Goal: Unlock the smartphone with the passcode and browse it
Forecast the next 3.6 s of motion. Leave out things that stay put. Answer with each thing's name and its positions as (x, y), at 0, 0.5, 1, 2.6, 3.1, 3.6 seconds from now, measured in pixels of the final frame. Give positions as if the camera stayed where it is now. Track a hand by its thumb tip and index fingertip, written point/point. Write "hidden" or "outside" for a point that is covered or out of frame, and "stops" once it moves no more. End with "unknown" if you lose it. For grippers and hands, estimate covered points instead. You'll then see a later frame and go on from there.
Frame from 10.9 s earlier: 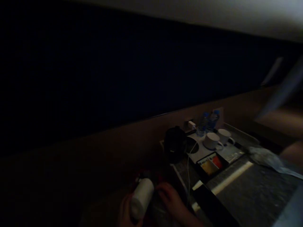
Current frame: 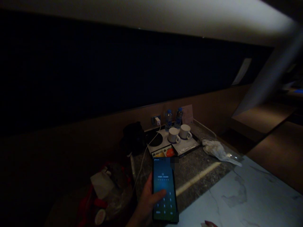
black smartphone: (165, 190) (166, 187) (174, 196) (173, 197) (174, 197) (175, 199)
left hand: (166, 190)/(157, 169) (168, 199)/(155, 167) (167, 194)/(162, 170) (165, 187)/(165, 173) (166, 193)/(166, 176) (169, 198)/(170, 177)

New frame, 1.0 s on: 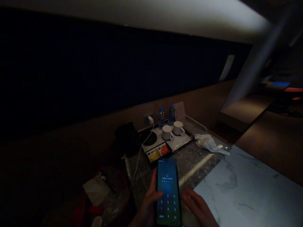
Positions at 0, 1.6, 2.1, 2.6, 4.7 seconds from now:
left hand: (160, 192)/(156, 169) (159, 185)/(159, 172) (160, 191)/(160, 174) (163, 195)/(164, 175) (169, 200)/(161, 175)

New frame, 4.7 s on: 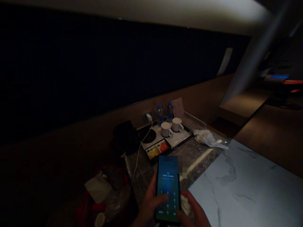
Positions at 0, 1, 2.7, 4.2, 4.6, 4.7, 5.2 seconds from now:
left hand: (167, 195)/(159, 172) (174, 210)/(165, 172) (162, 200)/(160, 171) (162, 199)/(163, 170) (162, 202)/(164, 171) (161, 203)/(164, 172) (162, 215)/(167, 172)
right hand: (177, 209)/(175, 198) (181, 196)/(180, 204) unknown

